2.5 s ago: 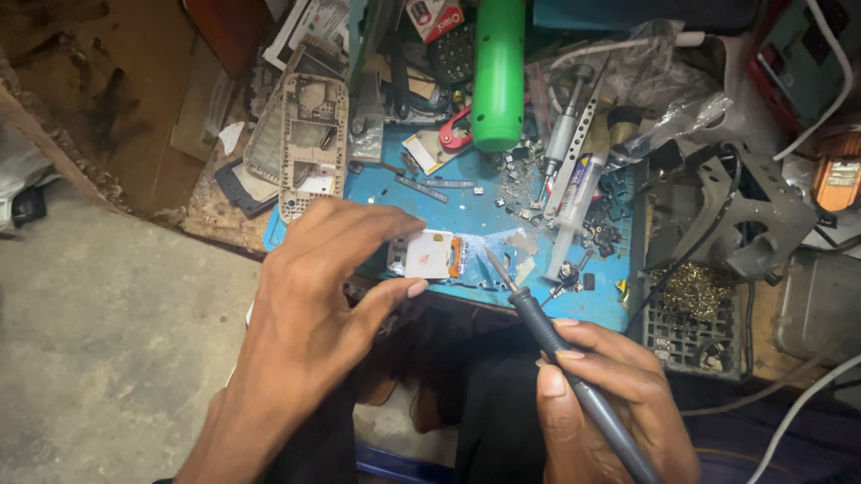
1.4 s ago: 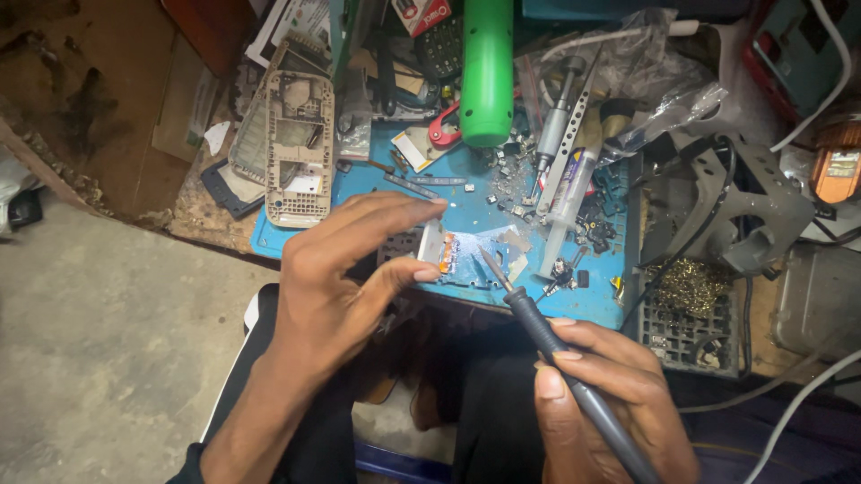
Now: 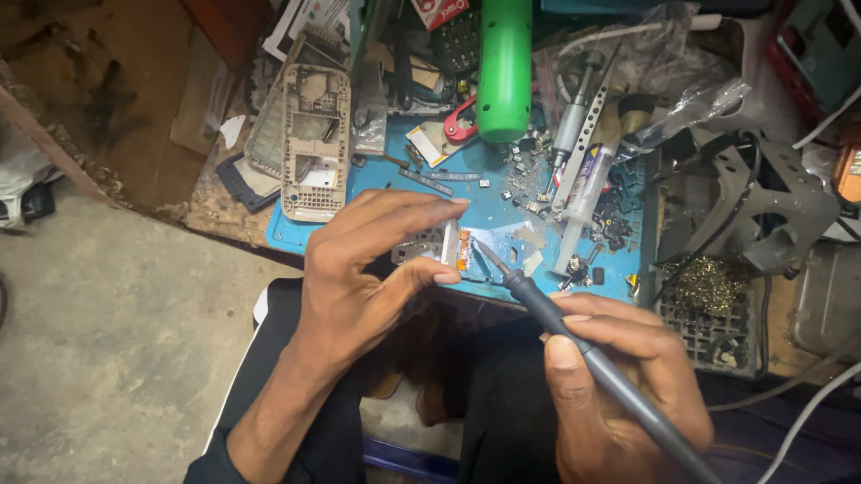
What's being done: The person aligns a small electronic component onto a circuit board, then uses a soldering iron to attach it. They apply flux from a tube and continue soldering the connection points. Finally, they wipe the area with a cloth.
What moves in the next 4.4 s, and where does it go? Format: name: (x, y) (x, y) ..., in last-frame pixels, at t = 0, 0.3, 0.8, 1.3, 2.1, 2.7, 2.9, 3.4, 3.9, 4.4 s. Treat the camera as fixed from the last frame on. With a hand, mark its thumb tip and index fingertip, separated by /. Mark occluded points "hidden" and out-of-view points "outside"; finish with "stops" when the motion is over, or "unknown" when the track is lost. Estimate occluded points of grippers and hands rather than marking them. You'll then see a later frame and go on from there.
dark grey soldering iron: (587, 354) (574, 358) (575, 361) (575, 363) (575, 375) (572, 382) stops
right hand: (560, 337)/(580, 322) (548, 341)/(569, 326) (551, 345)/(568, 329) (555, 348)/(572, 332) (552, 355)/(571, 347) (550, 365)/(568, 356) (552, 371)/(572, 359) (547, 370)/(570, 358) (547, 363)/(566, 354) (546, 364)/(564, 352)

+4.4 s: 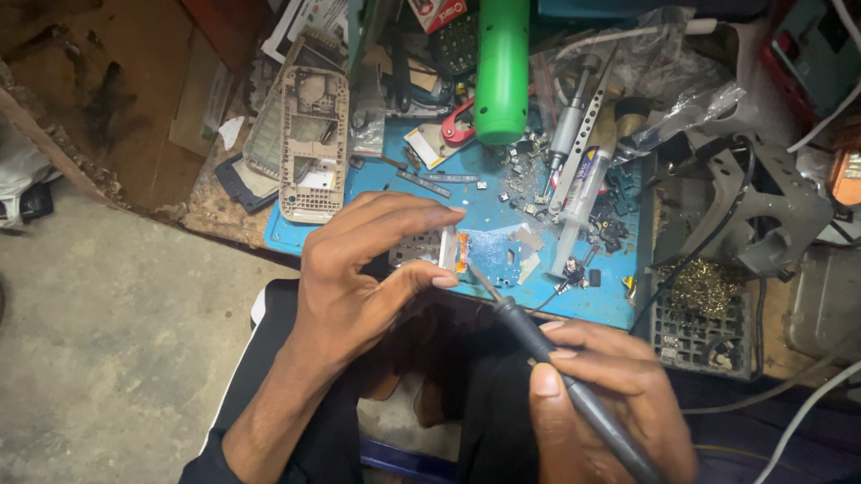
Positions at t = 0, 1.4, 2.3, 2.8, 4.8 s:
dark grey soldering iron: (566, 379) (561, 377) (563, 369) (561, 363) (561, 359)
right hand: (544, 365)/(561, 353) (542, 362)/(561, 353) (543, 355)/(562, 343) (540, 349)/(560, 338) (538, 342)/(559, 330)

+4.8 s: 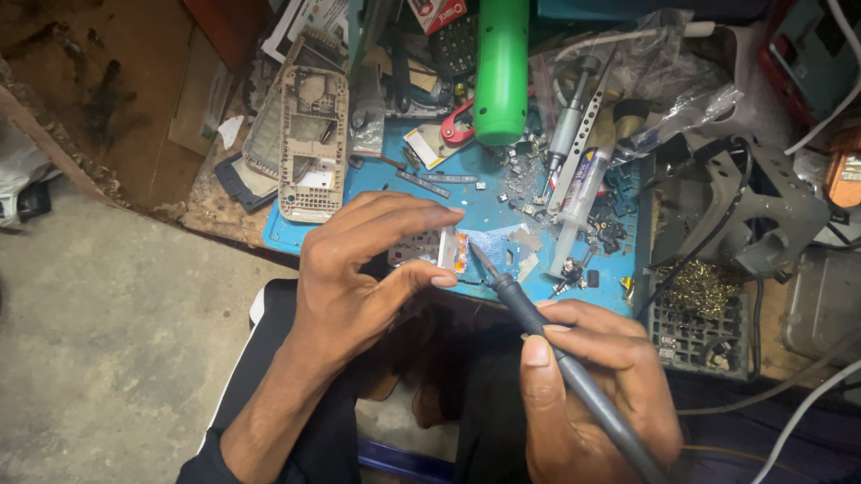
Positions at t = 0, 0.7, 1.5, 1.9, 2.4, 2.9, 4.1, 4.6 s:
dark grey soldering iron: (560, 358) (556, 360) (563, 365) (562, 373) (563, 374) (558, 380) (557, 390) (562, 390)
right hand: (536, 340)/(558, 329) (535, 344)/(554, 333) (543, 349)/(563, 340) (542, 353)/(561, 344) (541, 357)/(562, 349) (540, 360)/(558, 355) (537, 369)/(560, 361) (539, 370)/(562, 366)

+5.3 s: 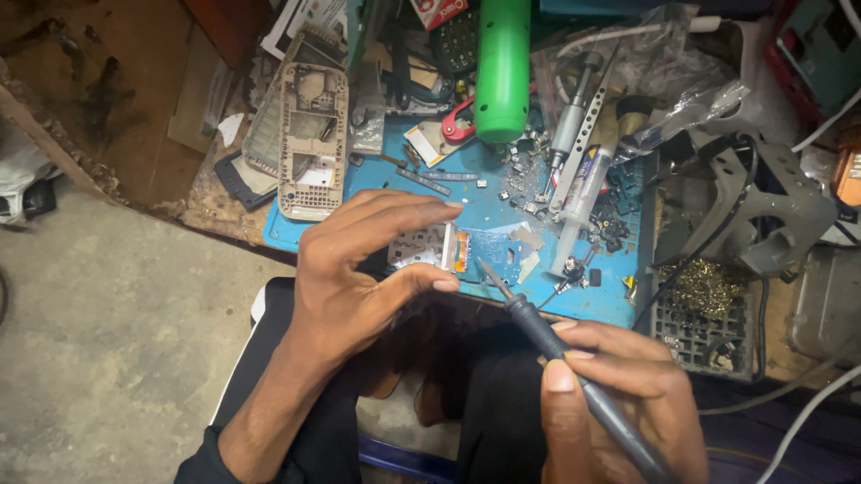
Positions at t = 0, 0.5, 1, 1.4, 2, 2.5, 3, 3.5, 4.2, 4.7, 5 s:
dark grey soldering iron: (580, 379) (575, 359) (566, 350) (562, 349) (566, 351) (560, 356) (690, 397) (824, 397) (817, 349) (804, 339) (803, 340)
right hand: (562, 362)/(582, 358) (553, 341)/(570, 337) (539, 330)/(563, 322) (535, 332)/(558, 324) (539, 332)/(562, 323) (538, 336)/(560, 327) (674, 399)/(704, 376) (816, 369)/(815, 355) (801, 334)/(829, 335) (741, 322)/(816, 326) (730, 394)/(720, 329)

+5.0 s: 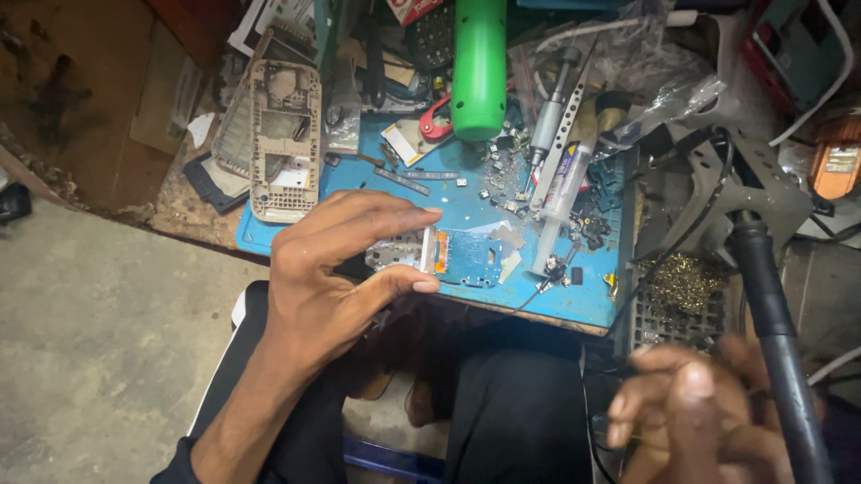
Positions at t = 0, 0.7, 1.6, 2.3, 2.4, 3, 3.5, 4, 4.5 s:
flux paste syringe: (561, 196) (561, 196) (559, 275) (579, 286) (572, 285) (546, 327) (539, 328) stops
right hand: (703, 391)/(695, 327) (511, 295)/(527, 222) (590, 383)/(599, 289) (660, 415)/(614, 355) (661, 415)/(624, 358) (688, 454)/(615, 436) (681, 434)/(615, 449) (678, 425)/(612, 451) (673, 425)/(607, 457)

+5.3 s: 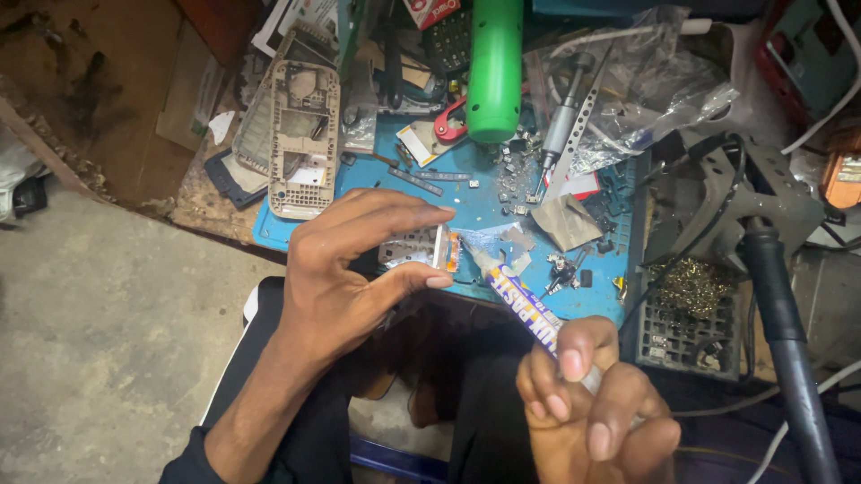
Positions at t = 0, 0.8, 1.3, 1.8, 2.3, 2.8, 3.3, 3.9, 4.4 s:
flux paste syringe: (540, 321) (551, 326) (541, 357) (539, 358) (539, 358) (532, 359) (549, 345) (539, 320) (542, 320)
right hand: (680, 432)/(609, 452) (681, 443)/(609, 455) (623, 478)/outside (612, 481)/outside (605, 474)/outside (597, 479)/outside (604, 477)/(596, 474) (673, 435)/(571, 433) (677, 438)/(570, 434)

